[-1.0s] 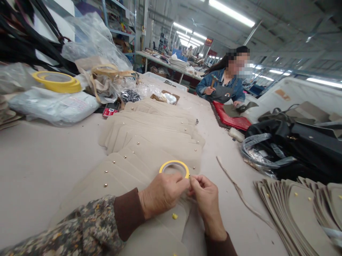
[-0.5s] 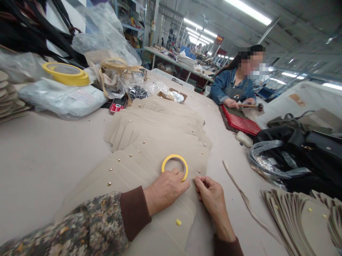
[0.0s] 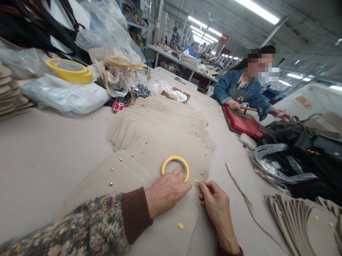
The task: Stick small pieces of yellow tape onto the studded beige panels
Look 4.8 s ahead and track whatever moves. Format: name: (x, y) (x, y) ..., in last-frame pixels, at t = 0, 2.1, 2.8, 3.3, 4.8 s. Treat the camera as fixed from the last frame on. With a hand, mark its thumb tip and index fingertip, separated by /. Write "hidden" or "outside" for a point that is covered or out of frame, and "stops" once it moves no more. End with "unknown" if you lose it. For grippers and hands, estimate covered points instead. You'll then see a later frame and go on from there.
yellow tape roll: (175, 170) hidden (168, 153) (172, 159) (177, 162)
small piece of yellow tape: (197, 181) (192, 189) (192, 189) (192, 189) hidden
right hand: (199, 182)/(199, 185) (212, 169)/(208, 173) (207, 171)/(204, 173) (195, 180)/(194, 186) (194, 186)/(193, 194)

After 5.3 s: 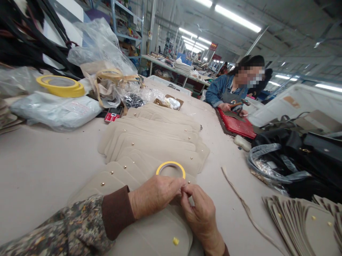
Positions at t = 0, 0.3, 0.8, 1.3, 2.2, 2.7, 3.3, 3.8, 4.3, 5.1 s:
yellow tape roll: (170, 173) (169, 173) (167, 173) (168, 174) (171, 170) (170, 172) (175, 171) (168, 164) (166, 173) (164, 174)
small piece of yellow tape: hidden hidden hidden hidden hidden hidden hidden (192, 183) (188, 190) (185, 196)
left hand: (179, 192)/(183, 191) (177, 189)/(177, 194) (174, 192)/(172, 194) (175, 194)/(173, 196) (177, 187)/(180, 189) (177, 191)/(186, 185) (180, 184)/(184, 190) (175, 182)/(173, 184) (174, 190)/(172, 191) (171, 189)/(171, 191)
right hand: (187, 193)/(181, 194) (187, 192)/(183, 194) (191, 184)/(191, 190) (188, 183)/(188, 185) (186, 191)/(184, 196) (187, 191)/(181, 192) (190, 178)/(189, 185) (191, 181)/(191, 185) (189, 188)/(189, 194) (187, 197)/(190, 200)

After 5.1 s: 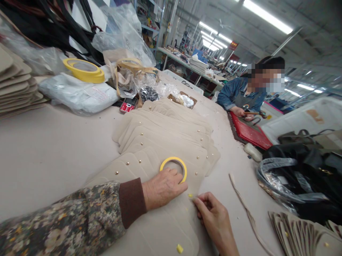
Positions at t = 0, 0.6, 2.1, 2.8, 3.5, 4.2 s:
right hand: (194, 197)/(195, 200) (187, 196)/(187, 207) (196, 189)/(194, 193) (196, 192)/(196, 193) (188, 197)/(186, 204) (195, 195)/(190, 194)

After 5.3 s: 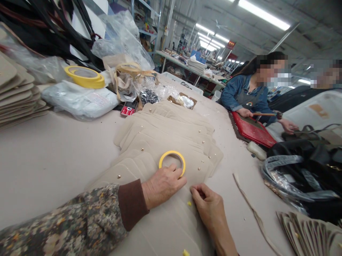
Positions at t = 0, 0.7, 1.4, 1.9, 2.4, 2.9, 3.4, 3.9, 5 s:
yellow tape roll: (172, 164) (169, 166) (178, 171) (176, 171) (174, 172) (175, 167) (175, 171) (173, 170) (179, 173)
small piece of yellow tape: hidden hidden hidden hidden hidden (201, 187) (192, 186) (192, 188) hidden
left hand: (180, 183)/(178, 185) (175, 181)/(177, 186) (189, 192)/(197, 184) unknown
right hand: (192, 189)/(192, 194) (193, 189)/(189, 194) (197, 194)/(194, 188) unknown

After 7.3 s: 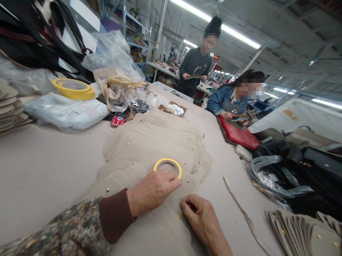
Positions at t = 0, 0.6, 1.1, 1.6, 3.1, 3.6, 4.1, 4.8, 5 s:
yellow tape roll: (168, 171) (170, 177) (165, 178) (162, 171) hidden hidden (161, 177) (163, 182) (161, 180)
left hand: (172, 187)/(173, 191) (179, 197)/(185, 193) (175, 193)/(175, 197) (169, 189)/(168, 191) unknown
right hand: (184, 203)/(182, 210) (185, 197)/(180, 198) (183, 195)/(181, 199) (189, 188)/(189, 193) unknown

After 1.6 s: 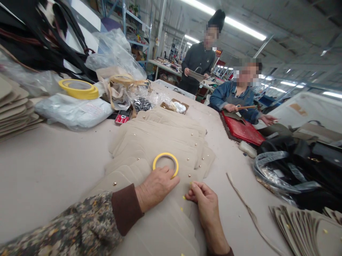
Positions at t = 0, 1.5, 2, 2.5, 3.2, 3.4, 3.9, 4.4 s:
yellow tape roll: (165, 166) hidden hidden (164, 172) (166, 177) (164, 175) (165, 167) (164, 168)

